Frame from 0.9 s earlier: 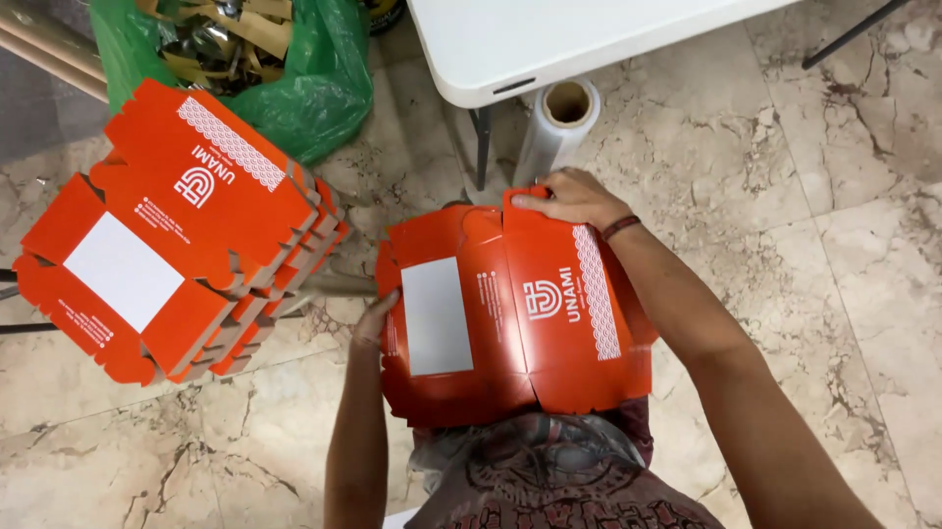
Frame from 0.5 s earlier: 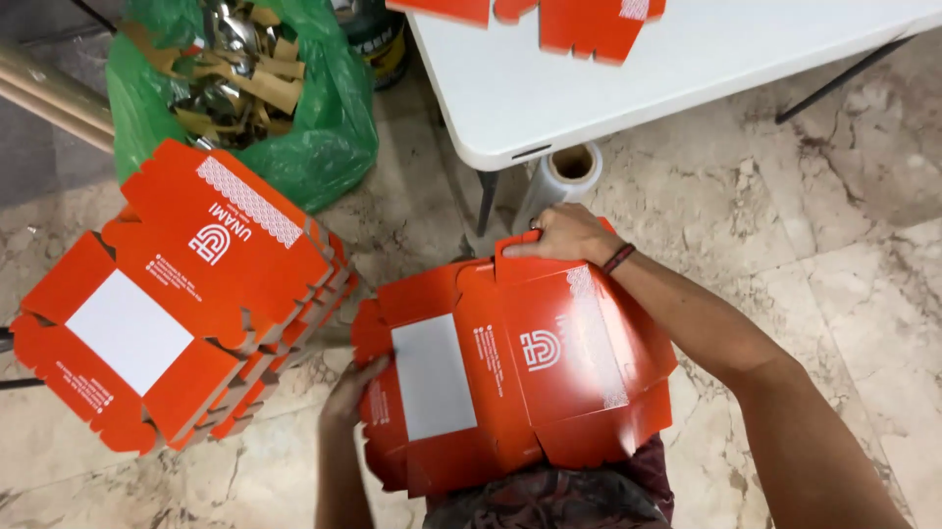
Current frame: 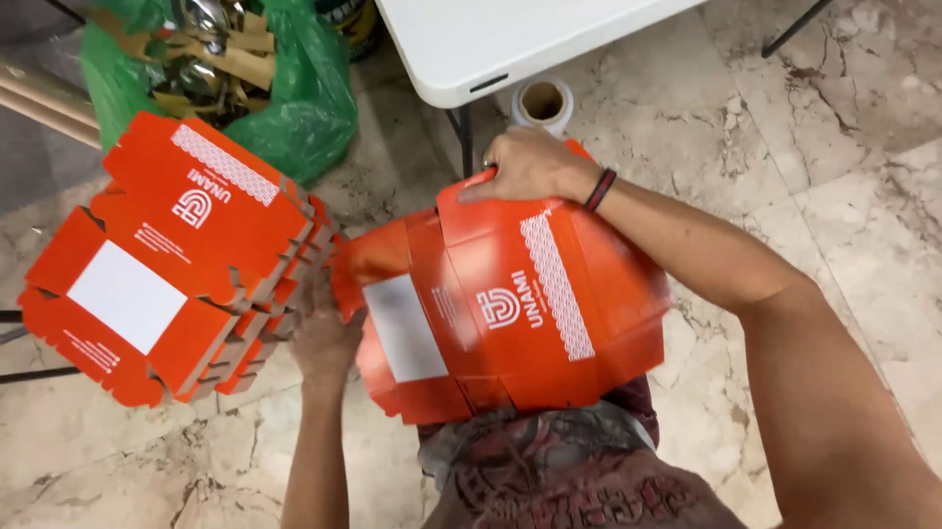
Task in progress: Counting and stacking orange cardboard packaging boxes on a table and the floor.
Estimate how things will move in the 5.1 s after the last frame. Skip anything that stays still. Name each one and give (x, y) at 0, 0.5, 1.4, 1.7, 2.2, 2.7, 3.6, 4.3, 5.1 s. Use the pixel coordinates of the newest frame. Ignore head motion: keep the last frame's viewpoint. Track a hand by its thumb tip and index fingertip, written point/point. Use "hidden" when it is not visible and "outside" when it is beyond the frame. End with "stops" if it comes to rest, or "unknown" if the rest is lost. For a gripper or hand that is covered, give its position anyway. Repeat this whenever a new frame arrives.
stack of flat orange cardboard boxes: (497, 301) (497, 328) (502, 344) (501, 340) (501, 319) (504, 320) (494, 317) stops
left hand: (381, 299)/(331, 280) (388, 211)/(439, 215) (288, 288)/(350, 322) (286, 291)/(346, 326) (289, 293)/(345, 326) (289, 297)/(346, 329) (294, 293)/(346, 324) (296, 300)/(346, 325) (296, 303)/(345, 325)
right hand: (459, 202)/(503, 188) (416, 261)/(467, 239) (613, 367)/(605, 344) (605, 346)/(606, 333) (580, 274)/(553, 264) (599, 340)/(555, 281) (584, 339)/(546, 284) (571, 289)/(544, 280) (580, 345)/(543, 283)

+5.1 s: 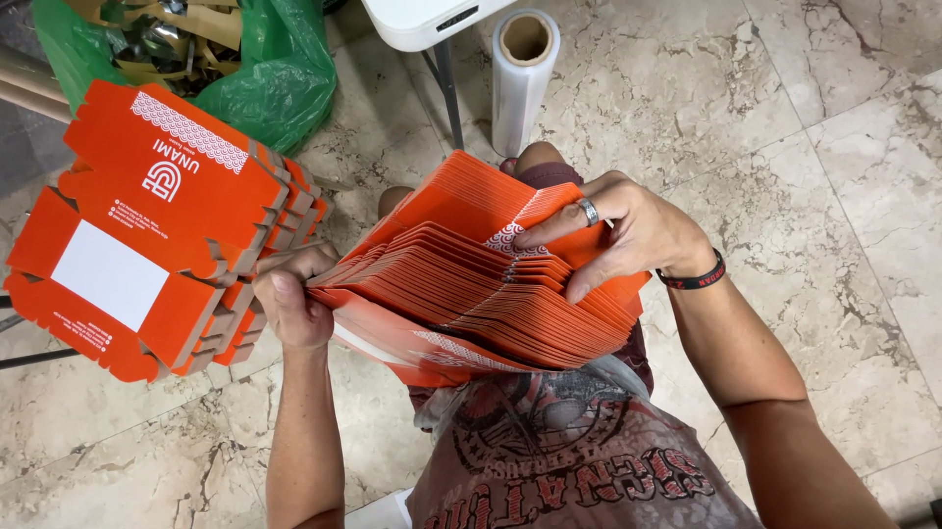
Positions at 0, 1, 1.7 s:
right hand: (568, 304)/(527, 241) (556, 305)/(517, 225) (541, 229)/(507, 230)

